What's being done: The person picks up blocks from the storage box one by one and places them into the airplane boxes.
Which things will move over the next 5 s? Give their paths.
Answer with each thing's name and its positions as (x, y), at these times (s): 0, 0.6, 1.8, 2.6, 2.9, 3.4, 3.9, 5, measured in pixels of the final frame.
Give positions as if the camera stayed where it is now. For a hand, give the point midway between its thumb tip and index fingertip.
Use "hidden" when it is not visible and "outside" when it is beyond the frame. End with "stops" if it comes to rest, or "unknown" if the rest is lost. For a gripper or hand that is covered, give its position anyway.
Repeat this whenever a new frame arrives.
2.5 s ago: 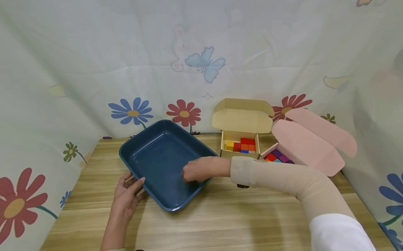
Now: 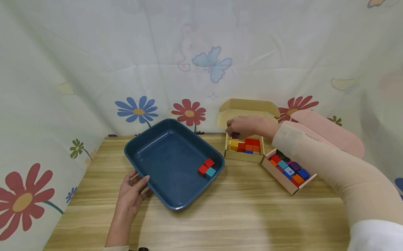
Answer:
purple block: (236, 135) (241, 139) hidden hidden (242, 141) (242, 141) (242, 141) hidden
red block: (203, 169) (203, 169) (203, 169) (203, 169) (203, 169) hidden hidden (215, 153)
right hand: (230, 137) (235, 140) (225, 136) (196, 157) (190, 169) (194, 175) (192, 173) (210, 154)

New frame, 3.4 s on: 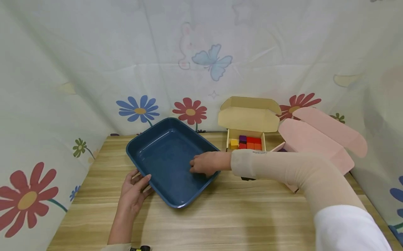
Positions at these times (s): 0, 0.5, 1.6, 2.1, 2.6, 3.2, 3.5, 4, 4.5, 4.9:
red block: hidden hidden (216, 151) (229, 141) (236, 134) (233, 137) stops
right hand: (195, 173) (193, 172) (211, 153) (223, 143) (231, 135) (229, 137) (229, 139) (230, 143) (227, 139) (205, 148)

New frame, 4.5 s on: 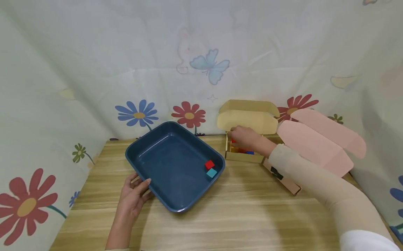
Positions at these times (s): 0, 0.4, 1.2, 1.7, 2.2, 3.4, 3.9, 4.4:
red block: (210, 165) (210, 165) hidden hidden (201, 167) (223, 141) (235, 141) hidden
right hand: (226, 142) (204, 151) (200, 172) (201, 173) (196, 169) (219, 143) (230, 142) (235, 148)

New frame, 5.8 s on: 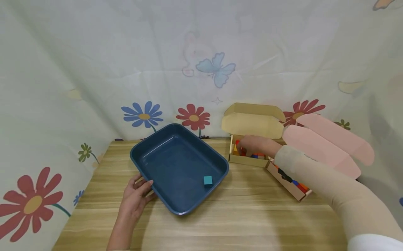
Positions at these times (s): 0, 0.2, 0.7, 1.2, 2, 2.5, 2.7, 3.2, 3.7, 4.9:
teal block: (208, 181) (208, 181) (208, 181) (208, 181) (206, 176) (205, 173) (212, 163) (229, 148) (242, 144) hidden
right hand: (239, 154) (239, 154) (218, 149) unknown

